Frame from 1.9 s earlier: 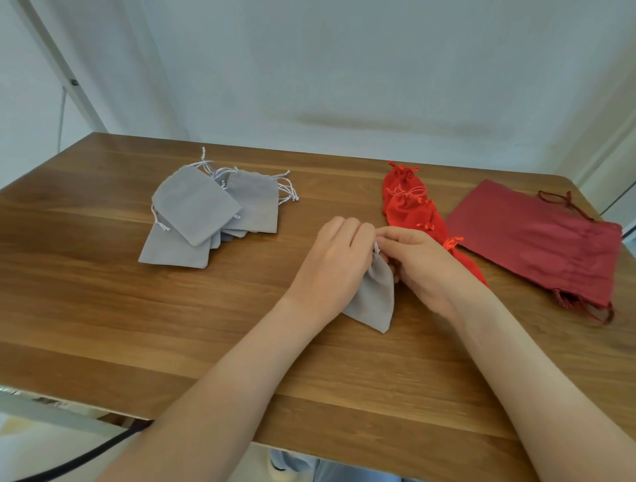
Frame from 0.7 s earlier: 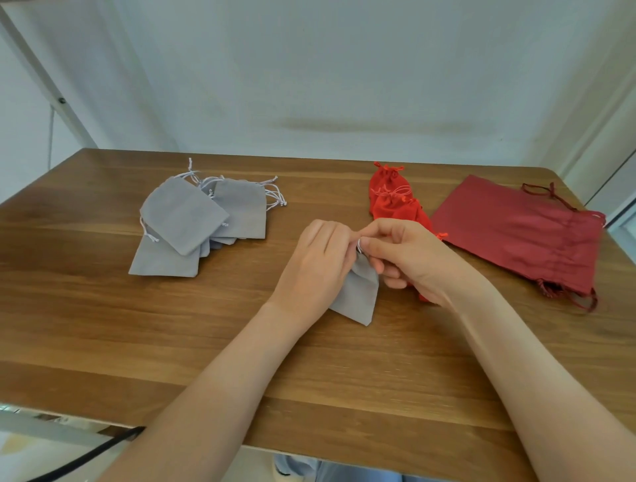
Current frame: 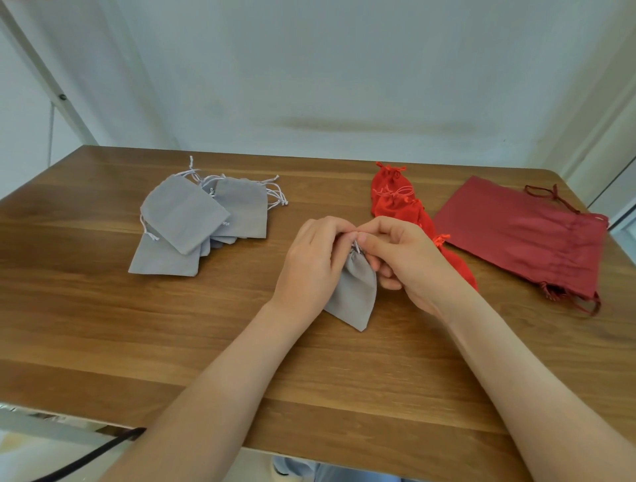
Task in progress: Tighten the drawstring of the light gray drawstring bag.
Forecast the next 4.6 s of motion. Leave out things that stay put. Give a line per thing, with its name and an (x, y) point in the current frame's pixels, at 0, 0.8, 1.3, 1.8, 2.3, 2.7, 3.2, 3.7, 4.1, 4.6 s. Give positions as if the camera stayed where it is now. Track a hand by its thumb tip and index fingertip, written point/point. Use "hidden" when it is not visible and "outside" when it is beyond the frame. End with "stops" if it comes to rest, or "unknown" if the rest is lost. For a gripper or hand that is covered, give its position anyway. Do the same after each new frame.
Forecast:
light gray drawstring pouch: (354, 291) (371, 283) (356, 288) (362, 273) (366, 279) (361, 283) (360, 286) (363, 285) (361, 284) (355, 290)
left hand: (350, 231)/(349, 232) (360, 238)/(359, 232) (354, 232)/(356, 240) (341, 218)/(352, 222) (349, 223)/(363, 217) (347, 229)/(358, 229) (350, 224)/(359, 240) (348, 227)/(364, 239) (347, 225)/(362, 229) (349, 226)/(361, 230)
right hand: (356, 235)/(350, 242) (362, 230)/(352, 231) (357, 239)/(347, 231) (367, 215)/(355, 214) (366, 222)/(354, 210) (360, 232)/(354, 234) (361, 231)/(344, 213) (363, 228)/(347, 221) (357, 234)/(353, 227) (350, 239)/(365, 217)

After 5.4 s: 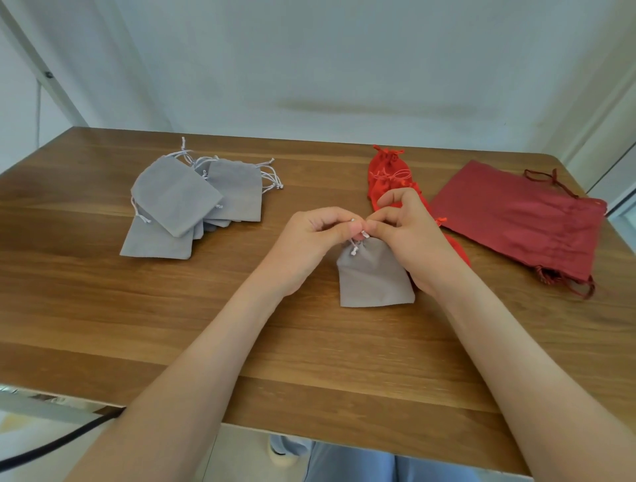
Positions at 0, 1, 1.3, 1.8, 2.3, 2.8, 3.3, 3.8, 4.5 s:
light gray drawstring pouch: (372, 275) (346, 278) (348, 275) (353, 252) (332, 241) (322, 189) (303, 188) (318, 184) (318, 184)
light gray drawstring pouch: (176, 196) (176, 196) (176, 196) (176, 196) (176, 196) (176, 196) (157, 191) (329, 215) (341, 260)
left hand: (359, 226)/(369, 229) (344, 222)/(343, 232) (351, 228)/(350, 233) (324, 209)/(323, 218) (316, 188)/(313, 192) (243, 206)/(240, 167) (196, 181)/(188, 161) (334, 188)/(341, 168) (298, 187)/(300, 222)
right hand: (361, 220)/(374, 200) (362, 222)/(341, 223) (358, 226)/(347, 227) (377, 213)/(368, 218) (339, 227)/(347, 188) (340, 175)/(349, 145) (325, 177)/(315, 142) (321, 173)/(316, 167) (370, 198)/(356, 209)

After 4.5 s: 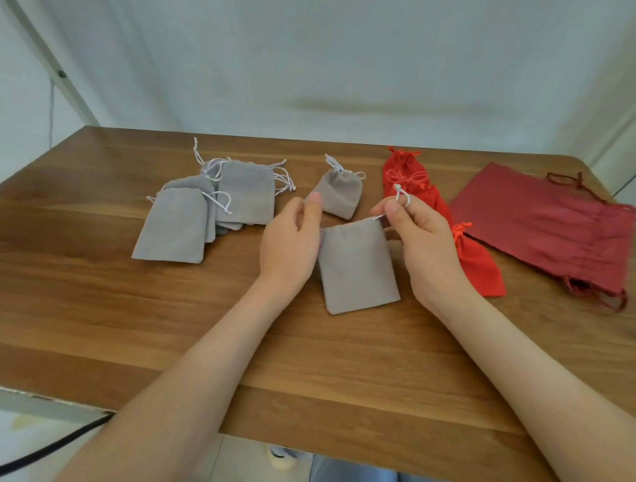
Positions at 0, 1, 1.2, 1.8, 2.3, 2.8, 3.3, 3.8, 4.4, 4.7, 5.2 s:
light gray drawstring pouch: (357, 266) (354, 294) (355, 300) (359, 282) (366, 290) (369, 296) (346, 267) (354, 257) (357, 282) (356, 292) (364, 298)
left hand: (313, 191)/(314, 226) (354, 217)/(349, 227) (353, 217)/(356, 198) (346, 213)/(354, 222) (368, 229)/(370, 227) (366, 242)/(373, 246) (345, 209)/(355, 218) (336, 198)/(350, 204) (352, 213)/(367, 227) (358, 228)/(364, 254) (360, 222)/(367, 251)
right hand: (388, 203)/(374, 214) (352, 244)/(355, 247) (347, 247)/(347, 246) (362, 215)/(354, 218) (363, 215)/(365, 212) (365, 224)/(362, 236) (369, 232)/(375, 239) (371, 227)/(387, 251) (373, 211)/(365, 229) (363, 231)/(352, 235) (366, 235)/(352, 220)

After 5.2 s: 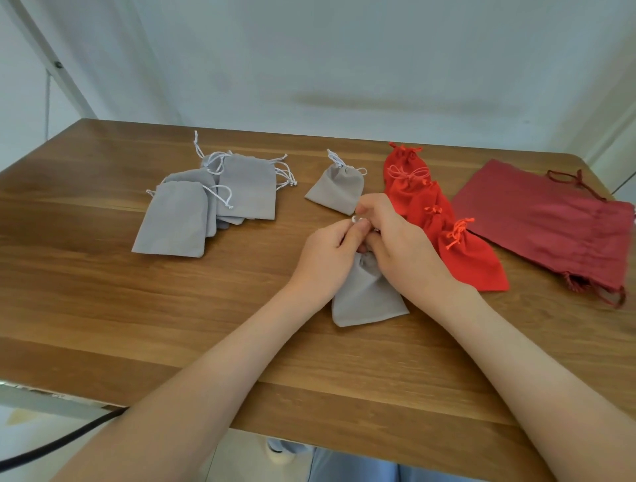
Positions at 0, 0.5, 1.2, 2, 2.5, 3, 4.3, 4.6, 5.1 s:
light gray drawstring pouch: (366, 293) (363, 286) (368, 289) (367, 278) (364, 283) (372, 283) (362, 277) (361, 256) (348, 252)
left hand: (362, 217)/(369, 246) (356, 212)/(371, 229) (364, 220)/(370, 233) (358, 212)/(369, 222) (357, 231)/(358, 222) (355, 225)/(352, 236) (356, 213)/(346, 220) (336, 210)/(332, 214) (334, 202)/(328, 212)
right hand: (368, 230)/(354, 215) (369, 221)/(360, 210) (377, 220)/(368, 218) (360, 227)/(350, 239) (364, 232)/(357, 243) (370, 214)/(376, 243) (366, 215)/(360, 227) (380, 207)/(377, 218) (356, 223)/(363, 204)

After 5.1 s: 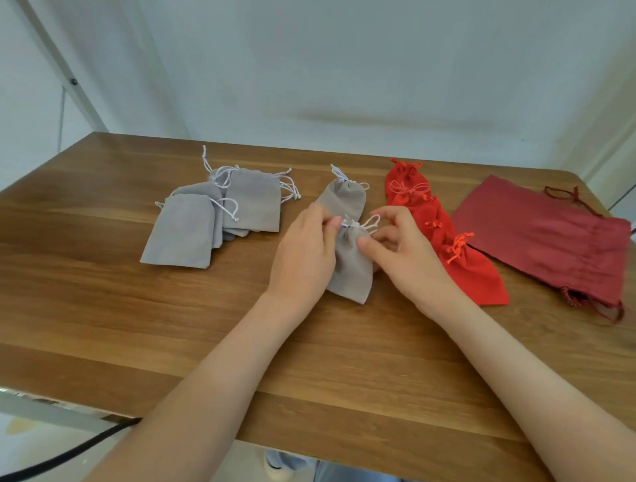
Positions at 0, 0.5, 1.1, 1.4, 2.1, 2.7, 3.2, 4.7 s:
light gray drawstring pouch: (351, 264) (329, 219) (327, 209) (329, 208) (336, 205) stops
light gray drawstring pouch: (252, 200) (249, 193) (239, 202) (341, 208) (368, 279) (382, 268) (377, 300) (381, 301)
left hand: (337, 215)/(332, 225) (260, 230)/(259, 207) (258, 195)/(257, 193) (338, 204)/(338, 203) (339, 211)/(338, 248) (343, 215)/(319, 257) (357, 228)/(344, 252) (374, 241)/(377, 254)
right hand: (358, 236)/(365, 218) (345, 193)/(361, 182) (348, 189)/(346, 172) (329, 186)/(328, 181) (385, 225)/(367, 223) (432, 210)/(424, 187) (365, 254)/(362, 251) (375, 231)/(376, 229)

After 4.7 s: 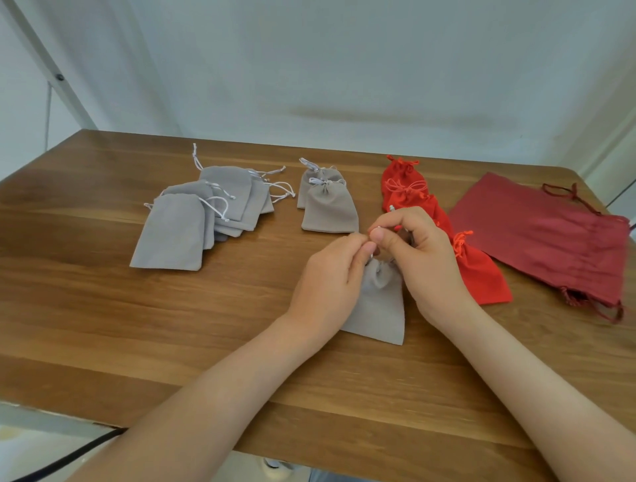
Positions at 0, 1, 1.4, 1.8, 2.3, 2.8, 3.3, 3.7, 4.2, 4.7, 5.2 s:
light gray drawstring pouch: (378, 305) (367, 280) (370, 297) (370, 296) (357, 286) (358, 289) (377, 289) (368, 292) (373, 302) (372, 292) (366, 284)
left hand: (370, 242)/(373, 255) (360, 224)/(378, 236) (358, 237)/(374, 239) (358, 237)/(371, 236) (334, 226)/(354, 243) (342, 222)/(366, 223) (358, 232)/(371, 222) (348, 231)/(357, 229) (362, 244)/(374, 236) (362, 234)/(370, 248) (352, 226)/(364, 212)
right hand: (371, 231)/(372, 230) (385, 236)/(391, 241) (406, 244)/(407, 245) (407, 253)/(410, 262) (383, 242)/(386, 255) (370, 255)/(374, 281) (385, 226)/(393, 243) (367, 238)/(346, 233) (369, 238)/(379, 227) (370, 242)/(364, 240) (363, 240)/(368, 242)

